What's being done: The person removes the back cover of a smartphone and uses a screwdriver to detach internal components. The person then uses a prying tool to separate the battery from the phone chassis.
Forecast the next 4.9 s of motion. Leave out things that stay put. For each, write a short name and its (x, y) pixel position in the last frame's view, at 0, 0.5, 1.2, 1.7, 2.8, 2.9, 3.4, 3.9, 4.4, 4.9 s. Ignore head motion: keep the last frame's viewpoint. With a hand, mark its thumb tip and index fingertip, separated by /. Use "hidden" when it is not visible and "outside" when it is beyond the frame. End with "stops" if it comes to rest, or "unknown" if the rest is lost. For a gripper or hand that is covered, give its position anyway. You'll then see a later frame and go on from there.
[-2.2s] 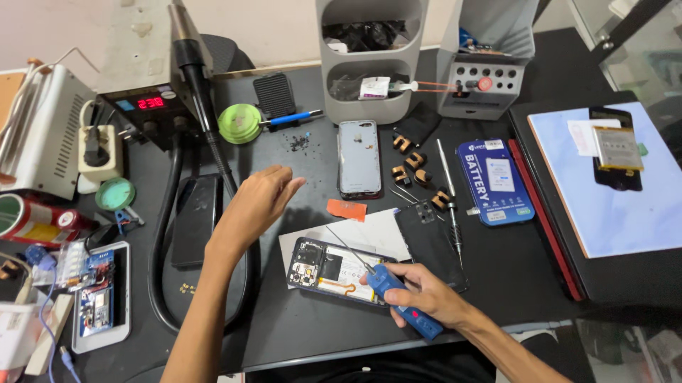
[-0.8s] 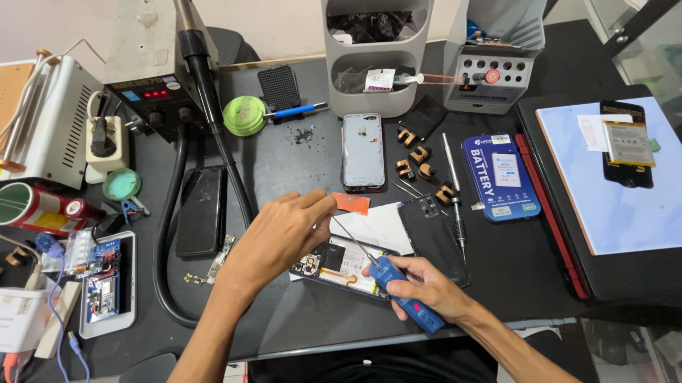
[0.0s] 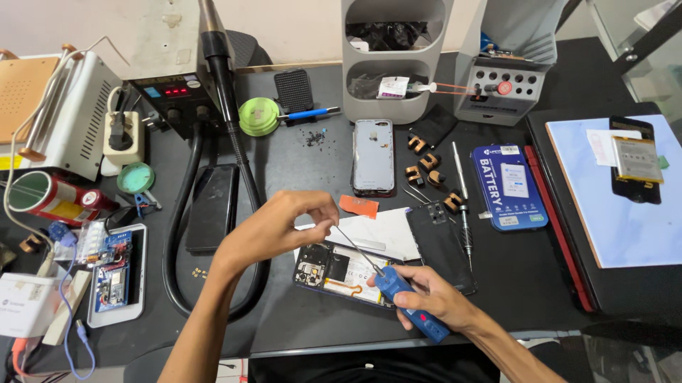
blue electric rotary tool with thin metal shaft: (409, 302) (412, 305) (406, 317) (410, 321) (421, 307) (422, 287) (419, 289) (415, 285) (408, 280) (406, 284)
opened smartphone with exposed battery: (345, 273) (347, 280) (340, 299) (340, 306) (345, 324) (345, 305) (338, 279) (346, 282) stops
left hand: (330, 229)/(333, 221) (336, 243)/(338, 236) (320, 268)/(310, 259) (298, 200)/(296, 203) (356, 318)/(377, 313) (354, 297)/(376, 293) (340, 262)/(356, 251) (352, 267)/(364, 254) stops
right hand: (395, 298)/(370, 285) (399, 304)/(373, 290) (396, 322)/(367, 310) (400, 327)/(371, 314) (413, 319)/(382, 301) (415, 295)/(387, 274) (402, 303)/(399, 277) (396, 292)/(406, 278) (386, 291)/(399, 276) (384, 296)/(396, 282)

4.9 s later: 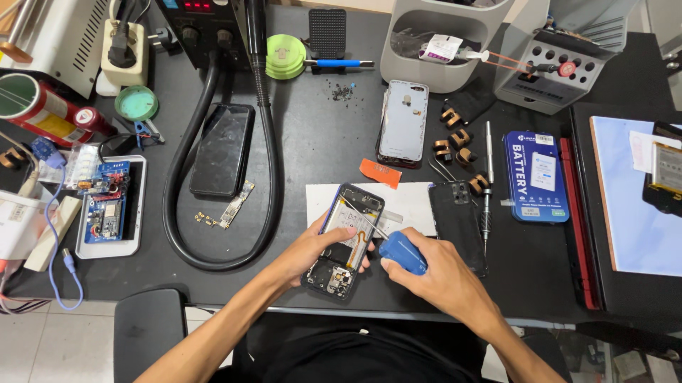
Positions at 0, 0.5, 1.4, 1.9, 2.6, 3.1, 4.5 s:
blue electric rotary tool with thin metal shaft: (407, 255) (401, 266) (413, 253) (409, 259) (408, 259) (390, 274) (390, 270)
right hand: (384, 264)/(396, 252) (380, 277)/(388, 265) (389, 261)/(402, 249) (386, 268)/(400, 258) (386, 266)/(398, 256) (371, 284)/(388, 274) (371, 279)/(389, 271)

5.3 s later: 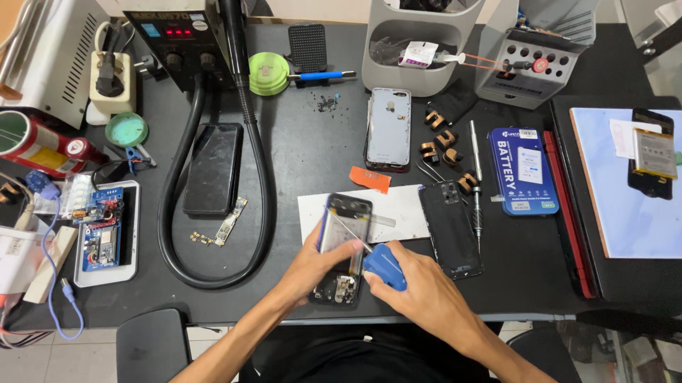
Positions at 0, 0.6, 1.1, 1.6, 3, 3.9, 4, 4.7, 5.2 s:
blue electric rotary tool with thin metal shaft: (388, 268) (396, 269) (398, 281) (402, 276) (397, 258) (407, 287) (407, 283) (397, 277) (395, 288)
opened smartphone with exposed battery: (340, 251) (345, 251) (343, 249) (346, 252) (340, 219) (352, 248) (354, 248) (348, 244) (345, 242)
left hand: (359, 243)/(357, 218) (353, 234)/(364, 221) (295, 205)/(367, 216) (299, 205)/(369, 219) (287, 181)/(359, 190) (303, 215)/(371, 216) (303, 215)/(371, 215) (299, 212)/(367, 214) (292, 212)/(364, 214)
right hand: (367, 279)/(379, 260) (374, 277)/(379, 260) (376, 292)/(388, 275) (380, 286)/(391, 267) (377, 270)/(391, 249) (384, 296)/(398, 284) (384, 292)/(396, 281) (376, 289)/(389, 270) (376, 302)/(391, 280)

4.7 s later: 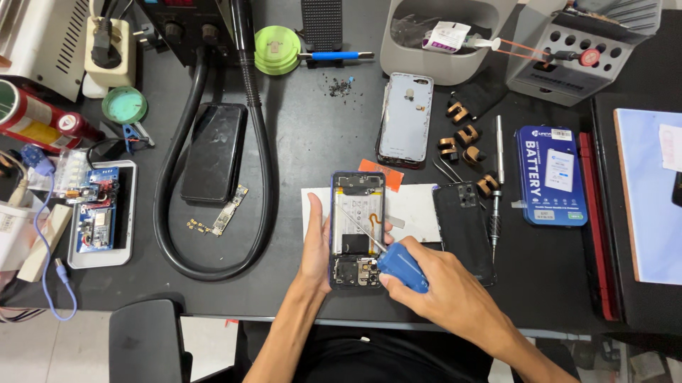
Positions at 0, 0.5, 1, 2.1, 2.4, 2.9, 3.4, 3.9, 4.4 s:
blue electric rotary tool with thin metal shaft: (405, 269) (402, 281) (405, 294) (408, 266) (406, 269) (405, 269) (401, 275) (398, 266) (413, 249)
left hand: (308, 195)/(378, 201) (300, 194)/(376, 202) (297, 195)/(373, 198) (366, 227)/(377, 201) (371, 228)/(376, 203) (369, 224)/(376, 202) stops
right hand: (383, 280)/(397, 261) (382, 293)/(399, 272) (386, 309)/(402, 284) (385, 274)/(396, 242) (380, 281)/(401, 260) (381, 279)/(398, 253) (379, 286)/(399, 264) (380, 278)/(394, 250) (392, 257)/(414, 244)

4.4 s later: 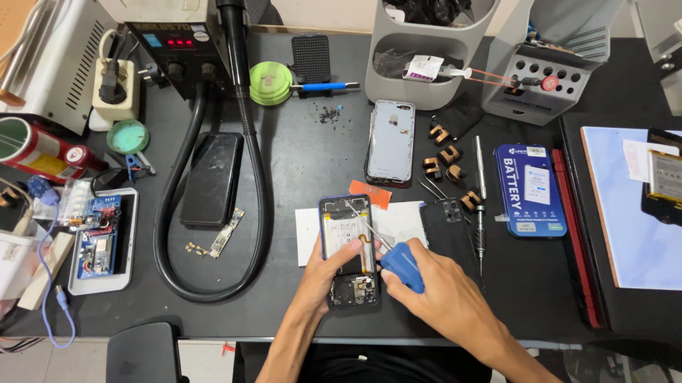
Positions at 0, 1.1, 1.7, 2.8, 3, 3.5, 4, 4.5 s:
blue electric rotary tool with thin metal shaft: (405, 268) (417, 270) (414, 267) (413, 267) (413, 267) (433, 263) (422, 270) (425, 273)
left hand: (358, 243)/(362, 222) (342, 234)/(354, 219) (343, 235)/(354, 220) (348, 238)/(357, 220) (349, 238)/(356, 221) (345, 240)/(356, 223) stops
right hand: (385, 276)/(406, 263) (395, 276)/(409, 264) (393, 274)/(409, 266) (393, 276)/(409, 265) (393, 276)/(406, 262) (411, 273)/(426, 254) (400, 279)/(417, 260) (402, 282)/(421, 260)

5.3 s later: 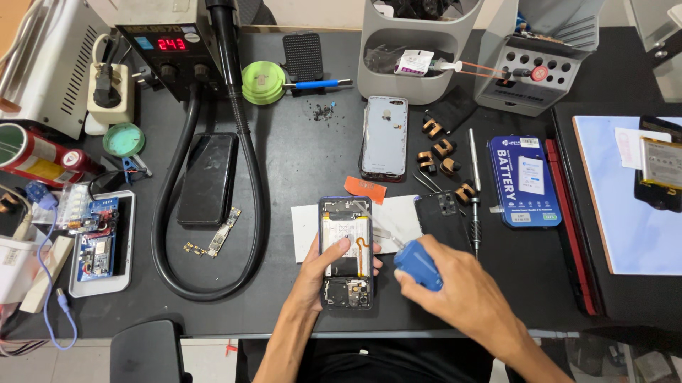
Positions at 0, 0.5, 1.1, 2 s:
blue electric rotary tool with thin metal shaft: (420, 266) (420, 274) (400, 292) (393, 292)
left hand: (346, 240)/(360, 222) (291, 219)/(360, 216) (289, 221)/(362, 215) (358, 245)/(365, 218)
right hand: (394, 275)/(413, 255) (398, 289)/(403, 261) (382, 309)/(395, 284) (376, 306)/(386, 283)

